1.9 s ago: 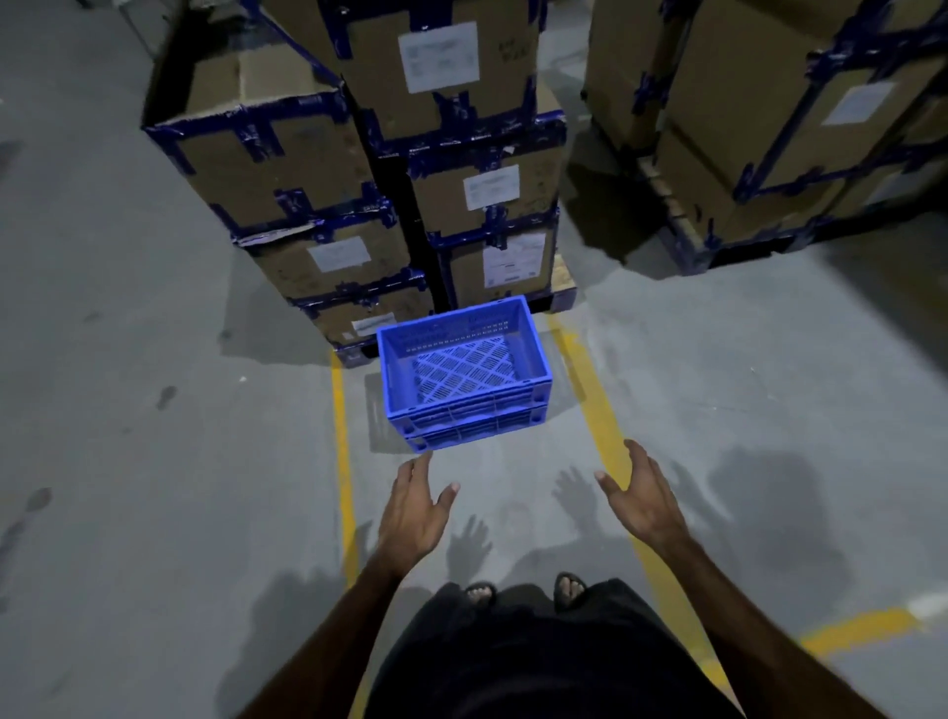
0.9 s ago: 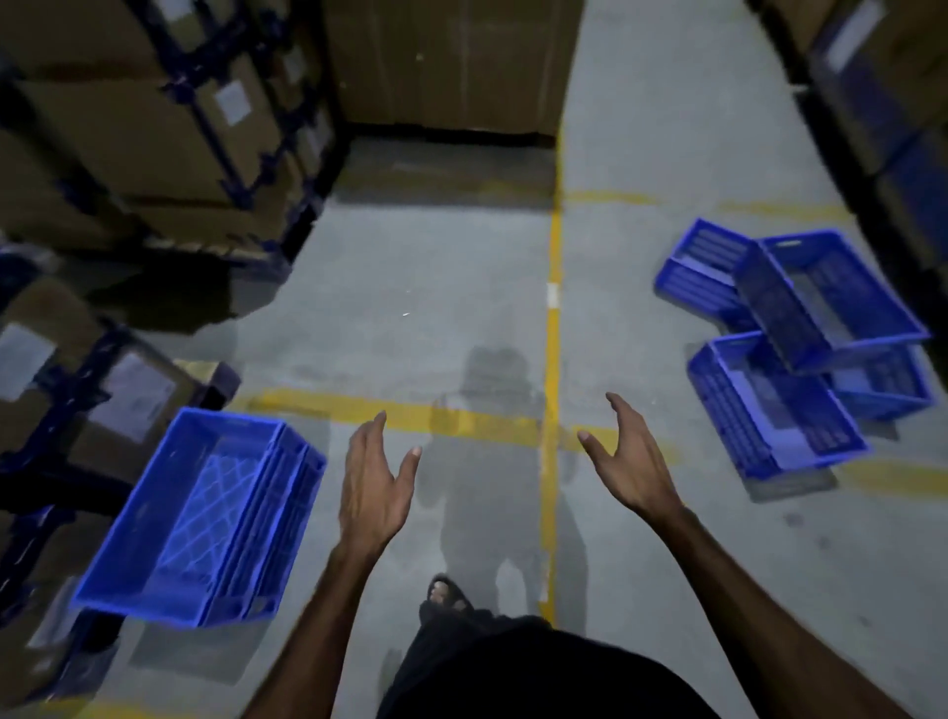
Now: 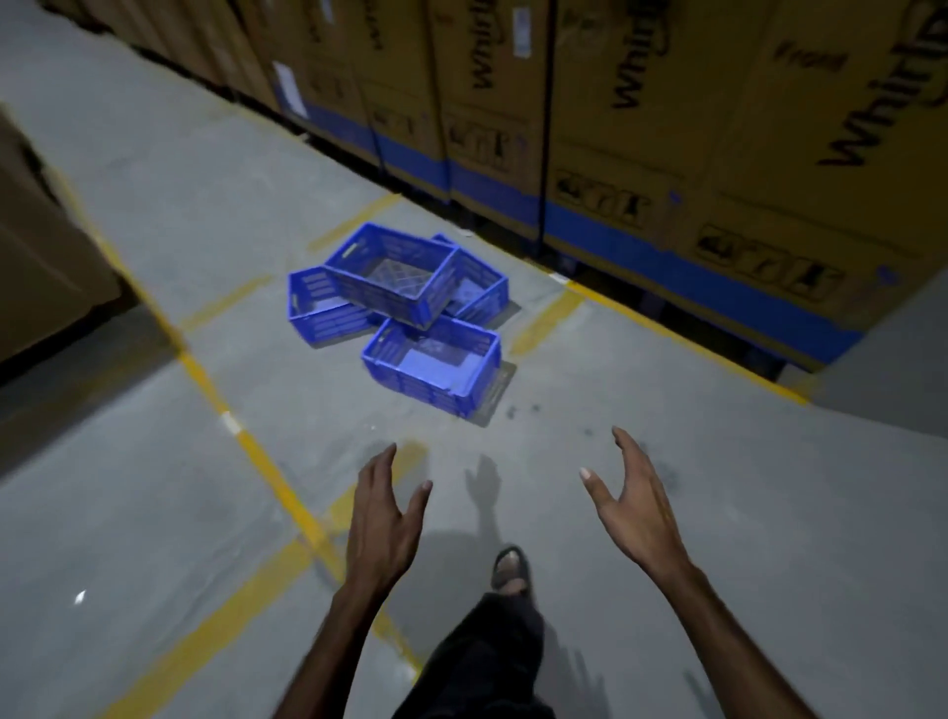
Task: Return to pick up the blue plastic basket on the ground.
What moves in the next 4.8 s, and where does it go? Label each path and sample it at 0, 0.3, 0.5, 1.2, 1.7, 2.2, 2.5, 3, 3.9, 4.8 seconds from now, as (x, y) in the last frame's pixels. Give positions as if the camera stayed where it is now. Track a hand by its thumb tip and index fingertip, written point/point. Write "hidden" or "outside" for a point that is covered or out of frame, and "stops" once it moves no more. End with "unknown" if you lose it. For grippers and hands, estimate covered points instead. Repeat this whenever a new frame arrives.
left hand: (423, 482)/(392, 448) (516, 395)/(490, 368) (562, 335)/(537, 312) (576, 208)/(544, 212) (535, 204)/(506, 204) (471, 168)/(446, 174) (444, 162)/(421, 171) (416, 175)/(401, 207) (420, 283)/(416, 288) (410, 292)/(420, 289)
right hand: (587, 471)/(616, 428) (667, 401)/(698, 368) (698, 342)/(727, 312) (670, 191)/(678, 167) (594, 155)/(587, 137) (513, 133)/(505, 119) (472, 128)/(462, 118) (403, 152)/(389, 152) (352, 237)/(347, 236) (370, 228)/(371, 226)

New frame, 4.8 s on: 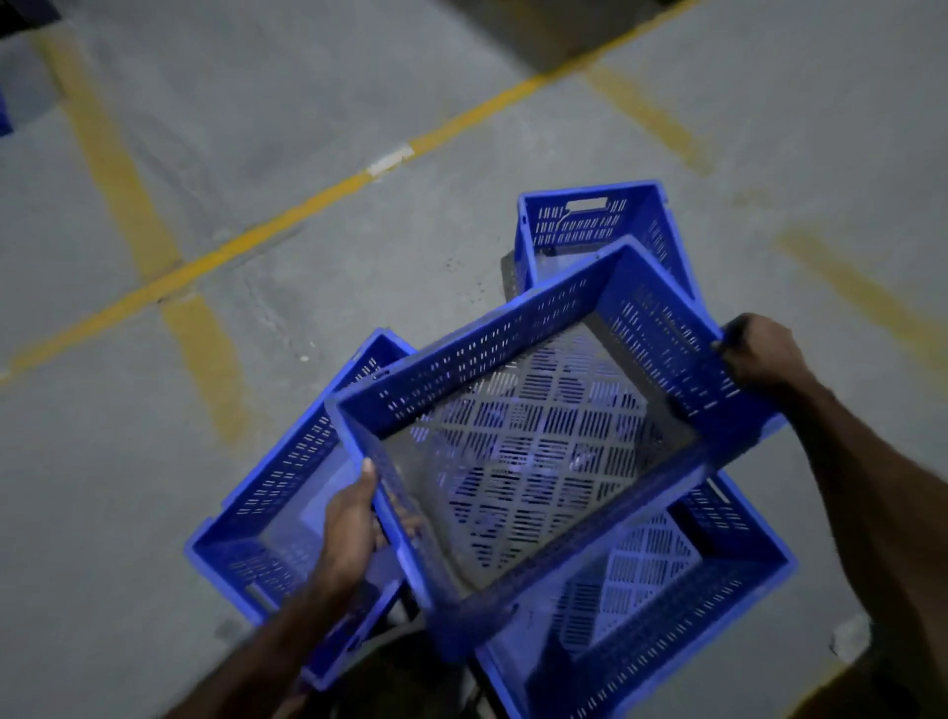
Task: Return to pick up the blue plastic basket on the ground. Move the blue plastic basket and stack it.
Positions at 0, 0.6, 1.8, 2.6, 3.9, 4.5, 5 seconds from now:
blue plastic basket with grey lattice bottom: (548, 442) (499, 313) hidden hidden outside outside outside
left hand: (374, 463)/(402, 496) (176, 218)/(192, 260) unknown
right hand: (727, 351)/(737, 354) (853, 302)/(856, 324) unknown

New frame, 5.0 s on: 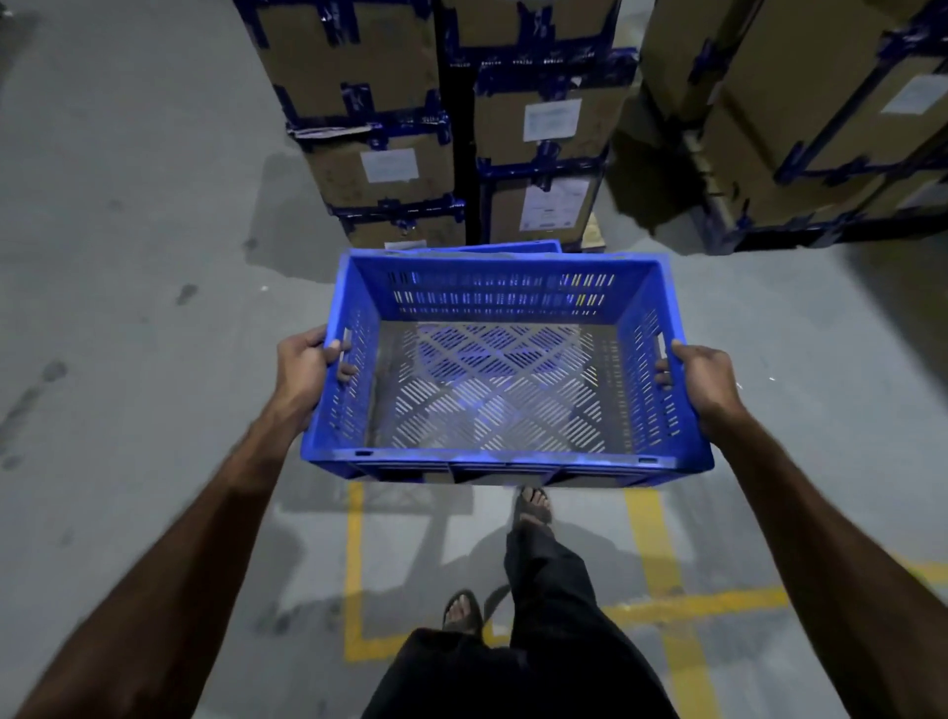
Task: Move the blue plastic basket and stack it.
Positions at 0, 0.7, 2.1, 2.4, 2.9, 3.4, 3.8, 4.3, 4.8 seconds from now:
blue plastic basket with grey lattice bottom: (507, 368) (503, 266) (481, 257) (485, 258) (483, 260) (484, 260) (489, 261) stops
left hand: (333, 355)/(347, 343) (389, 264)/(396, 260) (396, 250)/(397, 250) (413, 260)/(403, 248) (415, 289)/(416, 290) (417, 288)/(414, 291) (426, 289)/(423, 294) stops
right hand: (674, 346)/(661, 359) (614, 243)/(608, 257) (565, 240)/(562, 249) (563, 255)/(568, 264) (561, 287)/(561, 286) (563, 284)/(564, 285) (569, 281)/(571, 283) stops

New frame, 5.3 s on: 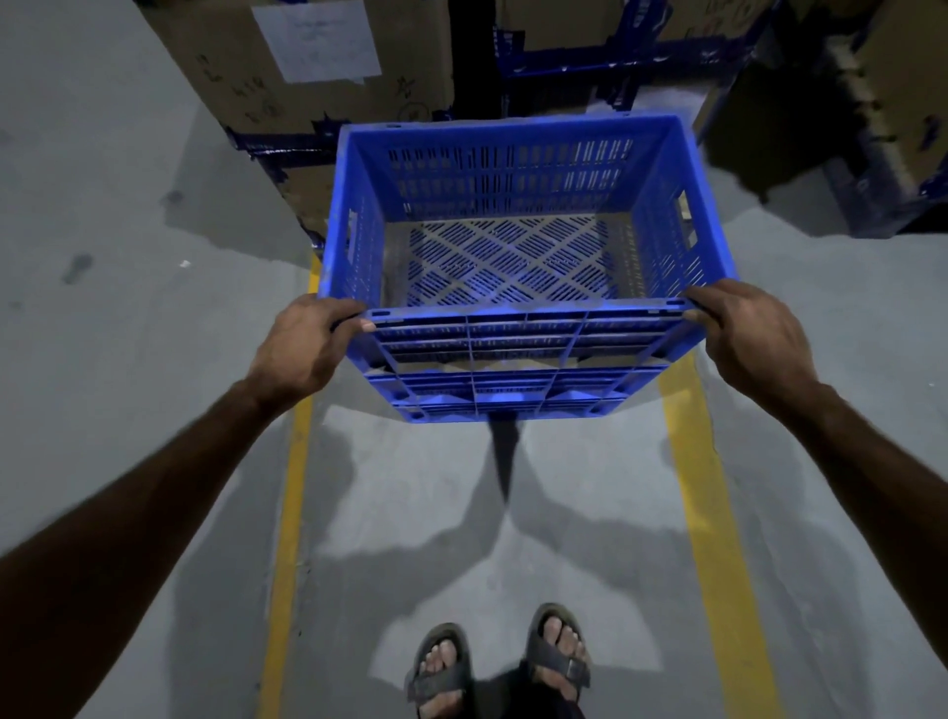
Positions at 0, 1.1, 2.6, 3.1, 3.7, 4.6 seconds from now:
left hand: (367, 314)/(366, 326) (375, 315)/(374, 309) (371, 237)/(358, 240) (358, 249)/(349, 251) (355, 257)/(340, 262) (350, 227)/(301, 206)
right hand: (696, 309)/(689, 307) (690, 305)/(690, 299) (673, 226)/(687, 246) (676, 230)/(691, 245) (678, 230)/(695, 250) (746, 214)/(792, 206)

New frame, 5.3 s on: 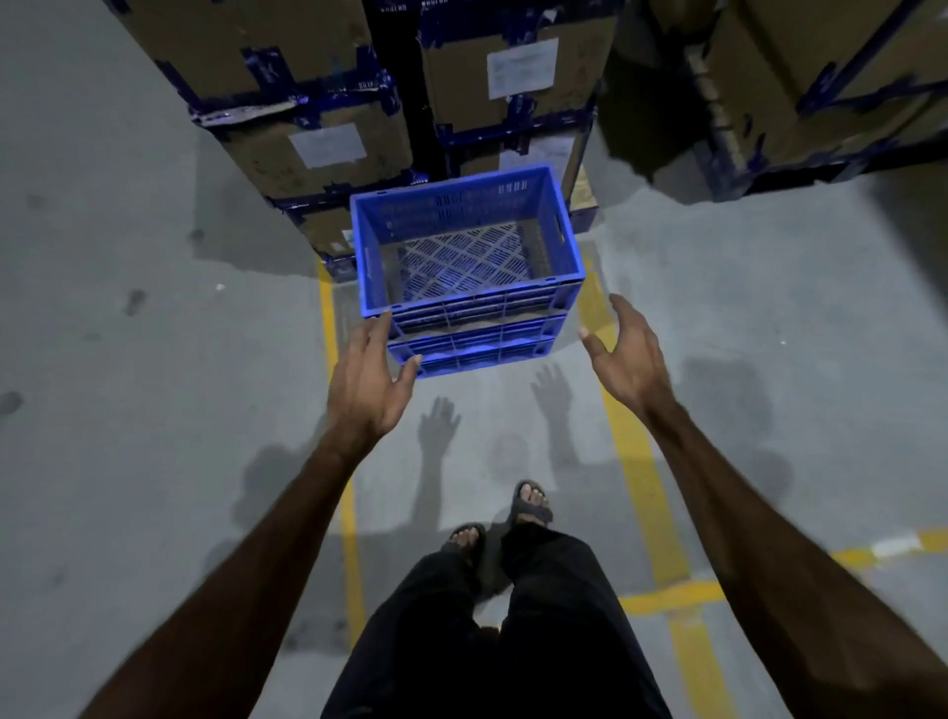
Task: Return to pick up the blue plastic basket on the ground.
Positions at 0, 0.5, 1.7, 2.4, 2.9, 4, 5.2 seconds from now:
left hand: (414, 357)/(383, 315) (433, 472)/(407, 407) outside unknown
right hand: (585, 331)/(616, 299) (638, 526)/(695, 494) outside unknown

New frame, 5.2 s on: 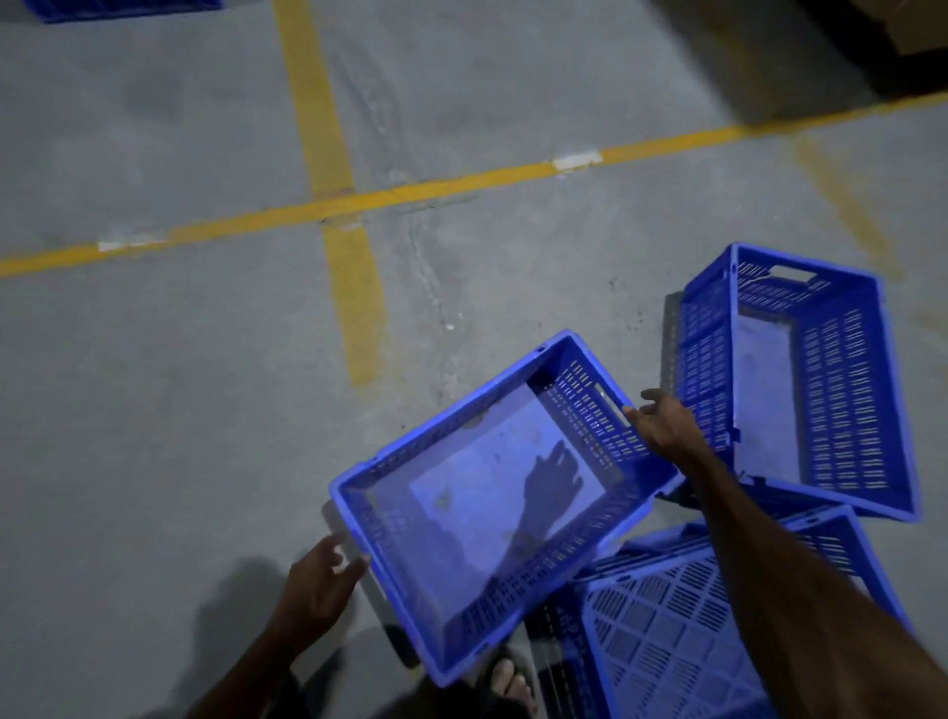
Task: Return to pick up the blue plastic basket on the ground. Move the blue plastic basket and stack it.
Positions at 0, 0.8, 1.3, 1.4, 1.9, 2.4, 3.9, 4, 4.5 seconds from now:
blue plastic basket with solid bottom: (501, 501) (500, 478) (459, 413) (420, 384) outside hidden outside outside outside
left hand: (367, 556)/(355, 547) (337, 471)/(340, 480) (15, 312)/(69, 295) outside unknown
right hand: (624, 411)/(643, 402) (623, 425)/(630, 427) (758, 377)/(746, 402) (838, 325)/(810, 363) unknown

